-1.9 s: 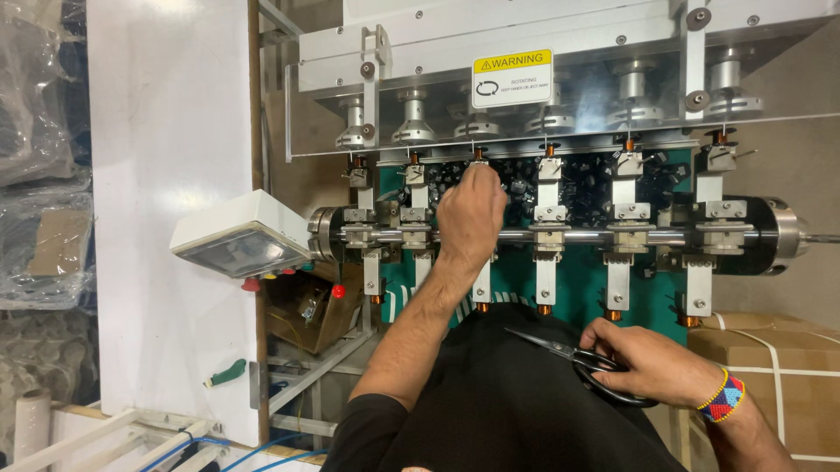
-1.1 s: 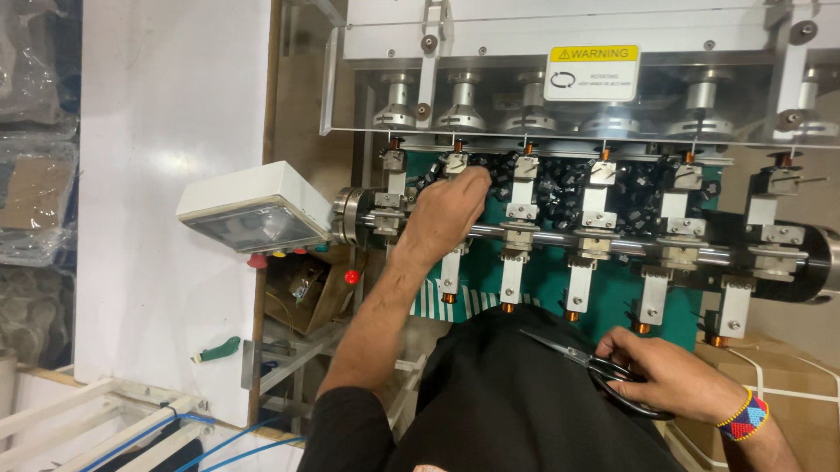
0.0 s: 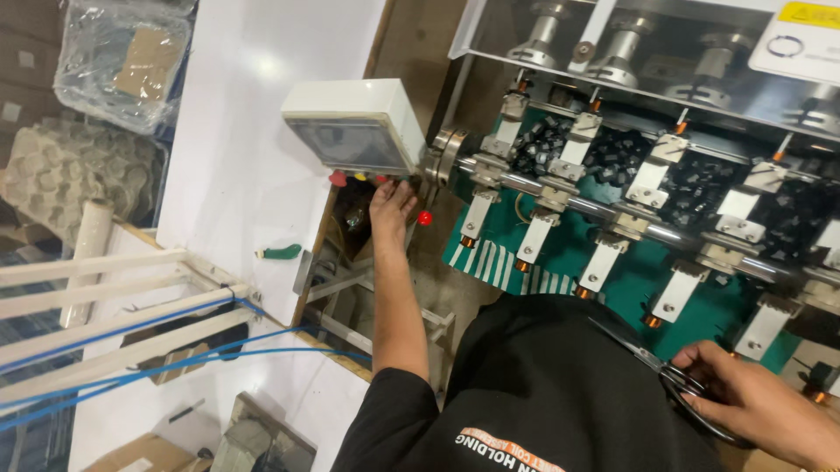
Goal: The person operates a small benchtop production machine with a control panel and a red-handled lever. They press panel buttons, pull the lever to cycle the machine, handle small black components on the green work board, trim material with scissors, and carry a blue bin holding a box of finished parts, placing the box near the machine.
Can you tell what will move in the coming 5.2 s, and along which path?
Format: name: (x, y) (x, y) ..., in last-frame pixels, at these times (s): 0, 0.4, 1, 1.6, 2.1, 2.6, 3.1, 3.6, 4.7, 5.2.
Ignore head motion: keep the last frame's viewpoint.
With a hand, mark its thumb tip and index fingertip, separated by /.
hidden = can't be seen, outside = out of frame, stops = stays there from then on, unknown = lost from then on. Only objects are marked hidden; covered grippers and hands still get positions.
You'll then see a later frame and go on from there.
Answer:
black-handled scissors: (667, 374) (652, 353) (556, 175) (576, 316) (603, 366) (616, 387) (645, 398) (677, 436) hidden hidden
left hand: (401, 178)/(396, 171) (396, 177)/(387, 175) (512, 121)/(499, 122) (513, 134)/(512, 130) (561, 147)/(550, 140) (592, 147)/(584, 146) (566, 119)/(567, 114) (621, 159)/(618, 150) (835, 429)/outside (798, 428)/(773, 413)
right hand: (686, 397)/(684, 371) (658, 380)/(658, 334) (550, 202)/(582, 155) (576, 333)/(584, 297) (604, 378)/(612, 363) (616, 393)/(625, 384) (642, 406)/(649, 396) (677, 453)/(687, 442) (668, 394)/(696, 367) (781, 454)/(786, 438)

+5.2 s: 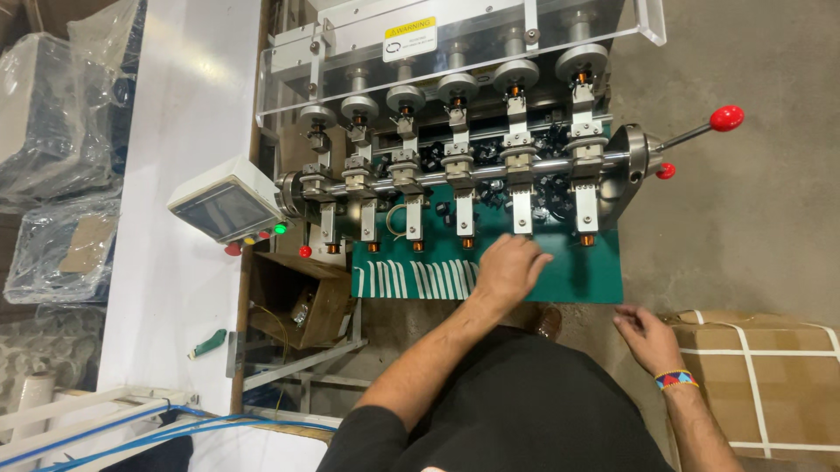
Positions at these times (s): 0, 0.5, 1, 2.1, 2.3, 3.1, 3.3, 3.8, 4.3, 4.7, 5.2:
copper coil on black bobbin: (587, 240) (578, 242) (452, 308) (420, 266) (387, 270) (217, 351) (180, 369) stops
copper coil on black bobbin: (511, 235) (511, 235) (511, 235) (511, 235) (511, 235) (511, 235) (511, 235) (511, 235) (511, 235) (476, 265) (393, 282)
left hand: (550, 257)/(537, 258) (568, 273)/(565, 278) (440, 323)/(452, 300) (410, 269)/(420, 263) (379, 270)/(390, 270) (181, 356)/(158, 359) (266, 281)/(262, 273) (494, 215)/(498, 212) (517, 253)/(521, 262) (466, 288)/(468, 269) (399, 299)/(405, 273)
right hand: (613, 314)/(617, 304) (583, 228)/(567, 242) (470, 297)/(470, 325) (414, 302)/(420, 305) (436, 299)/(444, 301) (479, 347)/(488, 344) (479, 343)/(487, 339) (494, 321)/(501, 313) (523, 244)/(517, 239) (496, 258)/(491, 284) (433, 275)/(430, 302)

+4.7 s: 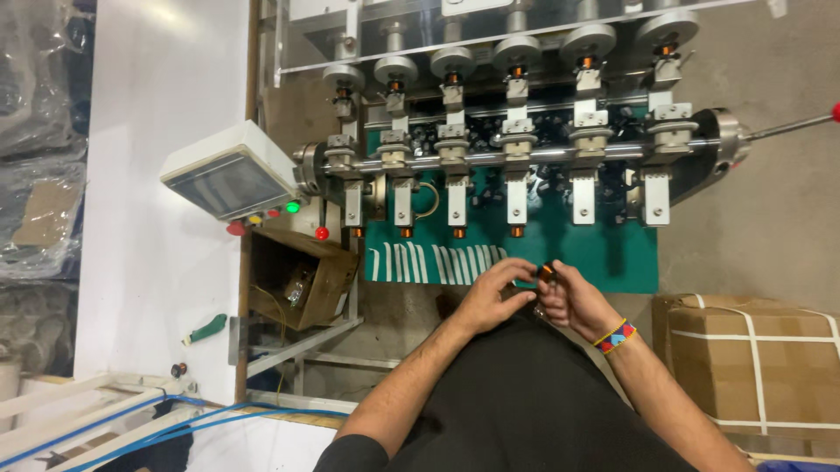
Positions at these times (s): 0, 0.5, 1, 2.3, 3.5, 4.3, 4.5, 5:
copper coil on black bobbin: (546, 273) (458, 294) (448, 302) (461, 273) (458, 290) (575, 257) stops
copper coil on black bobbin: (516, 231) (516, 231) (516, 231) (516, 231) (516, 231) (516, 231) (516, 231) (495, 264)
white tape strip: (504, 254) (504, 254) (504, 254) (471, 303) (464, 292) (577, 255) stops
left hand: (528, 296)/(530, 275) (459, 310)/(469, 282) (450, 303)/(462, 286) (468, 287)/(458, 253) (458, 306)/(468, 257) (488, 224)/(497, 215) (471, 248)/(468, 247) (477, 282)/(484, 260)
right hand: (558, 263)/(552, 291) (488, 279)/(486, 310) (470, 306)/(472, 314) (474, 293)/(473, 281) (476, 287)/(479, 278) (569, 264)/(575, 246) (553, 273)/(558, 255) (513, 255)/(501, 278)

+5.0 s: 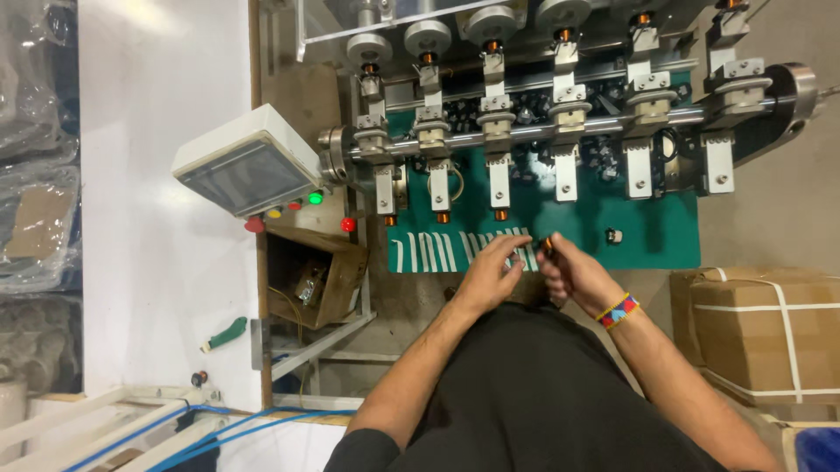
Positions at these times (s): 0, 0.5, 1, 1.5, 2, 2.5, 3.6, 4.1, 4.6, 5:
copper coil on black bobbin: (546, 245) (490, 268) (507, 247) (491, 259) (488, 262) (479, 258) (518, 262) (623, 267) (614, 241) (614, 241)
white tape strip: (530, 252) (530, 252) (530, 252) (530, 252) (503, 273) (501, 270) (513, 261) (618, 267) (617, 255) (615, 243)
left hand: (522, 266)/(528, 242) (490, 282)/(496, 255) (506, 261)/(508, 237) (487, 270)/(481, 253) (495, 274)/(482, 241) (490, 269)/(491, 245) (505, 269)/(502, 221) (526, 226)/(524, 204) (462, 224)/(461, 229) (490, 249)/(491, 245)
right hand: (556, 236)/(544, 260) (516, 270)/(501, 300) (517, 272)/(520, 272) (540, 253)/(546, 232) (510, 277)/(508, 268) (504, 302)/(501, 302) (528, 259)/(526, 244) (607, 268)/(612, 254) (569, 250)/(571, 236) (500, 207)/(490, 226)

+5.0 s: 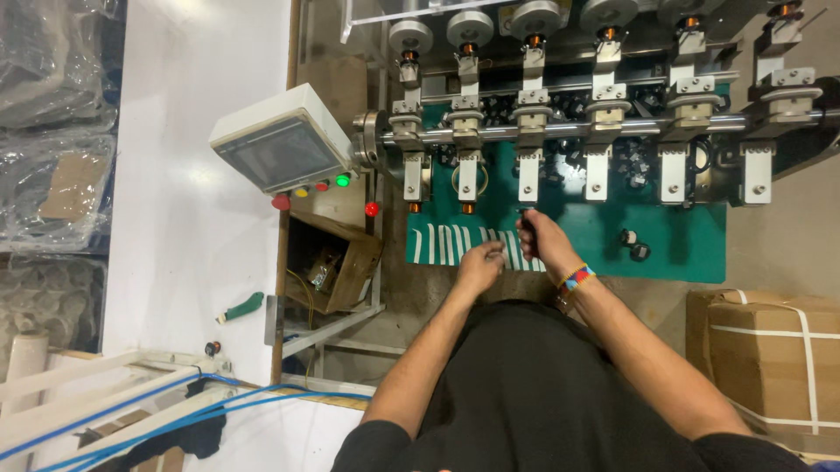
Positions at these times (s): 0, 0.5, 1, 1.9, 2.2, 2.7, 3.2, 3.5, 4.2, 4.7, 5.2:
copper coil on black bobbin: (526, 215) (505, 266) (517, 245) (505, 259) (531, 250) (513, 259) (524, 266) (549, 258) (600, 242) stops
copper coil on black bobbin: (469, 207) (469, 207) (469, 207) (469, 207) (469, 207) (469, 207) (469, 207) (469, 207) (469, 207) (471, 222) (498, 267)
white tape strip: (540, 245) (540, 245) (540, 245) (540, 245) (544, 275) (526, 269) (530, 270) (553, 261) (603, 241) stops
left hand: (512, 249)/(513, 245) (497, 279)/(507, 252) (517, 260)/(521, 237) (510, 270)/(499, 246) (530, 265)/(533, 231) (500, 261)/(511, 250) (518, 281)/(528, 234) (546, 265)/(543, 245) (440, 213)/(438, 211) (465, 252)/(466, 237) (491, 277)/(503, 253)
right hand: (527, 206)/(515, 225) (528, 262)/(518, 294) (527, 263)/(533, 270) (535, 263)/(534, 260) (535, 247)/(537, 228) (534, 272)/(533, 266) (533, 263)/(534, 258) (552, 286)/(549, 251) (554, 269)/(553, 253) (480, 219)/(472, 237) (516, 253)/(515, 287)

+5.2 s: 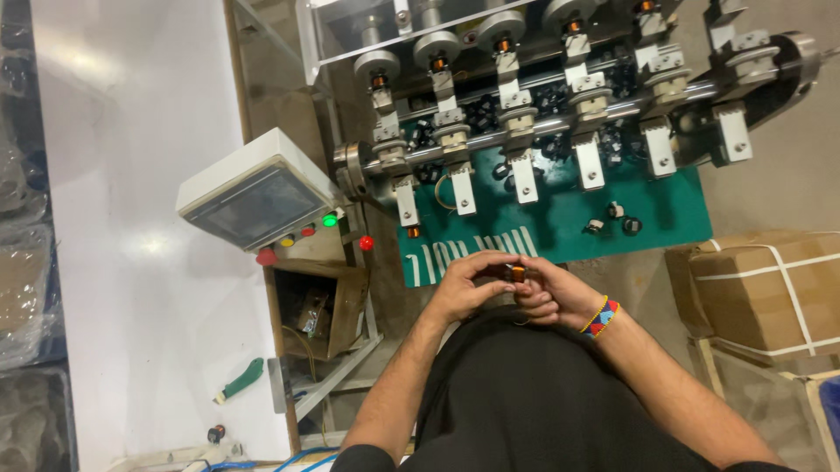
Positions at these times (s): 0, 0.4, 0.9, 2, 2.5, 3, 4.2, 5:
copper coil on black bobbin: (517, 274) (550, 248) (554, 244) (525, 264) (531, 265) (565, 264) (575, 221) (575, 221)
copper coil on black bobbin: (413, 232) (413, 232) (413, 232) (413, 232) (413, 232) (413, 232) (413, 232) (470, 286)
white tape strip: (528, 241) (528, 241) (528, 241) (537, 292) (538, 267) (556, 266) (577, 219) (577, 219)
left hand: (508, 285)/(514, 258) (532, 256)/(537, 241) (547, 259)/(536, 240) (522, 282)/(529, 256) (516, 264)/(529, 259) (555, 260)/(565, 251) (395, 226)/(391, 223) (473, 301)/(479, 274)
right hand: (524, 255)/(533, 290) (566, 258)/(560, 263) (558, 281)/(561, 287) (533, 269)/(535, 246) (548, 264)/(544, 257) (574, 240)/(571, 232) (536, 234)/(543, 225) (489, 271)/(493, 298)

